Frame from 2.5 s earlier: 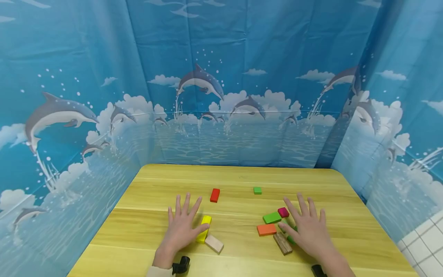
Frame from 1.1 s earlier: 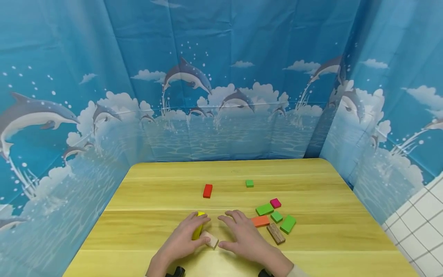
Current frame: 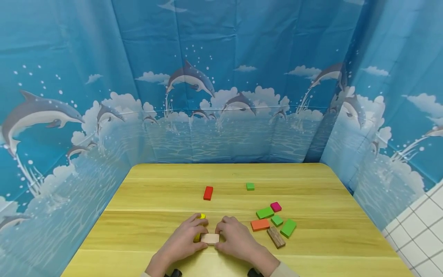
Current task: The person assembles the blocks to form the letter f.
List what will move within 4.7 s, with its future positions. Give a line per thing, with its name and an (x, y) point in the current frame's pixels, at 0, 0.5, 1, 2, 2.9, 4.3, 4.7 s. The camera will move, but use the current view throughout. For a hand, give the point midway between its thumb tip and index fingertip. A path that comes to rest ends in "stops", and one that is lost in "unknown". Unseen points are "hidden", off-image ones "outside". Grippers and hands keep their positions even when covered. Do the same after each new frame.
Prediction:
light wooden block: (210, 239) (214, 231) (219, 227) (231, 237) (233, 240) stops
left hand: (215, 241) (218, 234) (225, 232) (235, 243) (237, 251) (208, 225) (208, 226)
right hand: (222, 242) (225, 233) (230, 224) (237, 229) (237, 238) stops

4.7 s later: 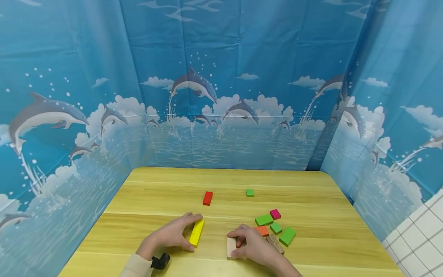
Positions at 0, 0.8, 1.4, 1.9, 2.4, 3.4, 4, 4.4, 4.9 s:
long yellow block: (197, 232) (198, 231) (205, 230) (214, 228) (224, 223) (228, 223) stops
left hand: (207, 231) (209, 231) (214, 228) (224, 226) (234, 222) (238, 221) stops
right hand: (235, 245) (235, 244) (235, 243) (234, 244) (235, 237) (236, 237) (237, 238) (244, 237) (260, 234)

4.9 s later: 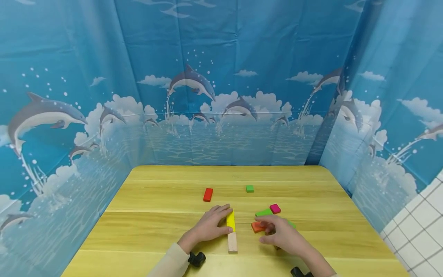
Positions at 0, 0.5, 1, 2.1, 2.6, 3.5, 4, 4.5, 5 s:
dark brown wooden block: (276, 238) (276, 238) (275, 240) (270, 236) (261, 223) (241, 208) (237, 200) (233, 201) (232, 202)
right hand: (262, 229) (276, 234) (279, 241) (276, 236) (267, 225) (248, 209) (243, 201) (239, 201) (237, 202)

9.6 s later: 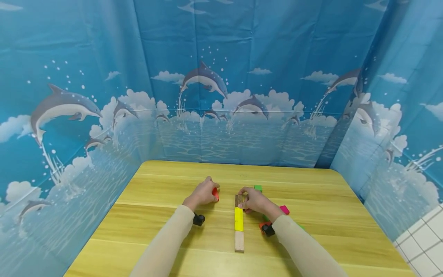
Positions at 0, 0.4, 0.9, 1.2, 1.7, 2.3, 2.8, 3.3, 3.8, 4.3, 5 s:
red block: (216, 195) (215, 195) (215, 195) (217, 195) (222, 194) (228, 195) stops
left hand: (226, 193) (224, 195) (224, 193) (226, 193) (230, 193) (236, 194) (238, 196) (239, 195) (243, 202) (249, 215) unknown
right hand: (245, 200) (245, 201) (245, 200) (245, 200) (245, 201) (245, 200) (245, 201) (245, 201) (251, 195) (268, 204) (274, 215)

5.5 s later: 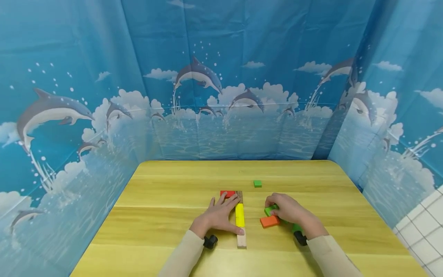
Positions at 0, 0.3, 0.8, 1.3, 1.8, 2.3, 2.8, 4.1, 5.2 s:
long green block: (271, 210) (271, 211) (272, 211) (271, 211) (266, 200) (259, 197) (255, 197) (248, 196) (248, 194)
right hand: (274, 211) (274, 211) (276, 212) (274, 212) (271, 200) (261, 190) (260, 191) stops

